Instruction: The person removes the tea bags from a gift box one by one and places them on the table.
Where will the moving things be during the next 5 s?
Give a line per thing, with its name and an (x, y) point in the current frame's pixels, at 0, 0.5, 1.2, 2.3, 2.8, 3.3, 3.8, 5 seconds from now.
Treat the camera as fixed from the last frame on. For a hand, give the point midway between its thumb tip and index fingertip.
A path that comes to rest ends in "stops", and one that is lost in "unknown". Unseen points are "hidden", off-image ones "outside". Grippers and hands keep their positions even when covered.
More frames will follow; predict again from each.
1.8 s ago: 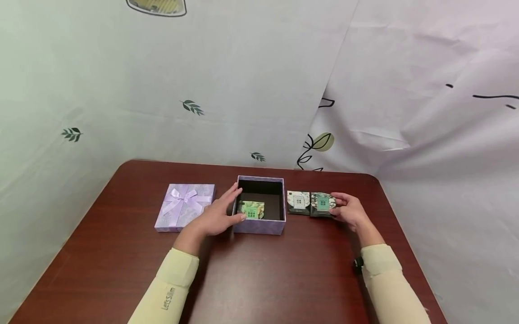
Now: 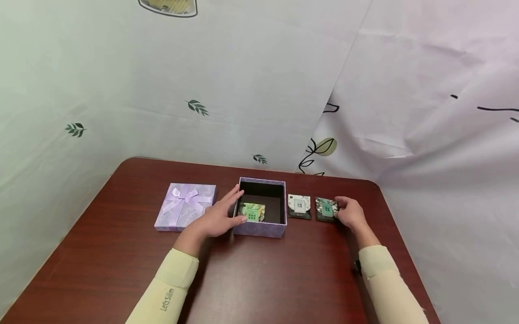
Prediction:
right hand: (334, 208) (319, 199) (294, 195) (259, 210) (257, 211) (256, 213) (252, 213) (248, 206)

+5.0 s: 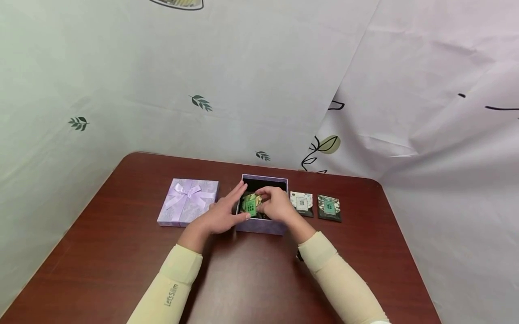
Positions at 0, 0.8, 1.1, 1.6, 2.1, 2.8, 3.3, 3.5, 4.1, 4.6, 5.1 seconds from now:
light green tea bag: (252, 206) (257, 199) (260, 197) (272, 196) (287, 197) (307, 201) (325, 206) (332, 209) (349, 210) (357, 213) (357, 212)
right hand: (251, 203) (256, 198) (260, 198) (274, 197) (289, 199) (309, 203) (328, 209) (336, 210) (354, 213) (361, 215) (360, 215)

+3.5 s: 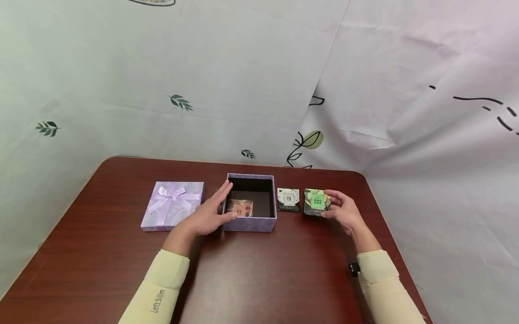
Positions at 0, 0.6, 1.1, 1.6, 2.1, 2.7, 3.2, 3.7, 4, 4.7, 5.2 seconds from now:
light green tea bag: (317, 202) (334, 203) (341, 205) (342, 204) (342, 205) (341, 204) stops
right hand: (322, 204) (339, 205) (346, 207) (345, 207) (345, 209) (345, 205) (327, 196) (300, 192) (285, 190) (262, 196) (251, 202)

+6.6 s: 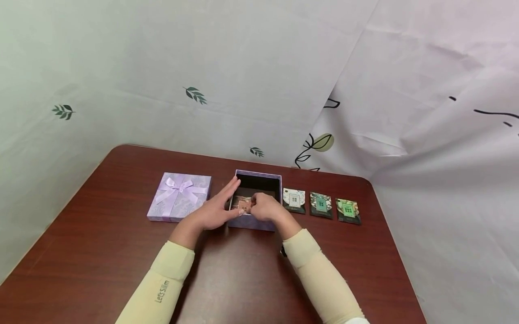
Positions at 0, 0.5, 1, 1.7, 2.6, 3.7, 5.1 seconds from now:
pinkish brown tea bag: (243, 206) (244, 205) (246, 204) (246, 201) (271, 203) (295, 219) (293, 235)
right hand: (247, 206) (245, 203) (243, 204) (248, 199) (273, 203) (299, 220) (295, 236)

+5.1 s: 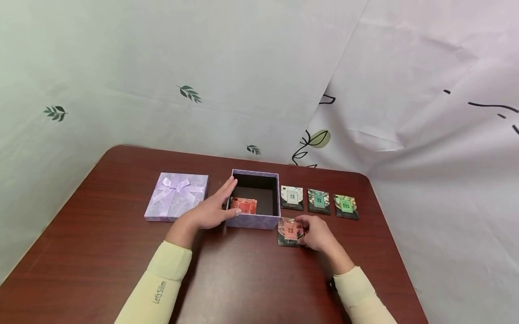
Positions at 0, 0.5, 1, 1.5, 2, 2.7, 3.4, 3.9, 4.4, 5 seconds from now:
right hand: (293, 233) (292, 219) (271, 206) (257, 208) (248, 208) (245, 208) (241, 209) (244, 204) (246, 204) (240, 205)

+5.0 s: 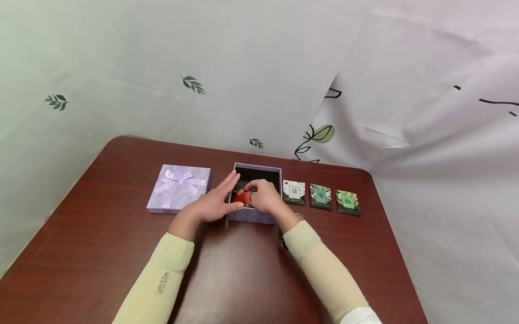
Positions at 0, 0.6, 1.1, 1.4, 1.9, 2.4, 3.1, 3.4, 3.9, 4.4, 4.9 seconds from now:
red tea bag: (243, 198) (245, 195) (247, 195) (253, 194) (265, 195) (273, 192) (286, 203) (292, 207) (304, 215) (315, 223) (322, 228)
right hand: (242, 198) (243, 194) (250, 192) (256, 192) (271, 193) (280, 193) (293, 204) (299, 206) (312, 214) (322, 222) (328, 225)

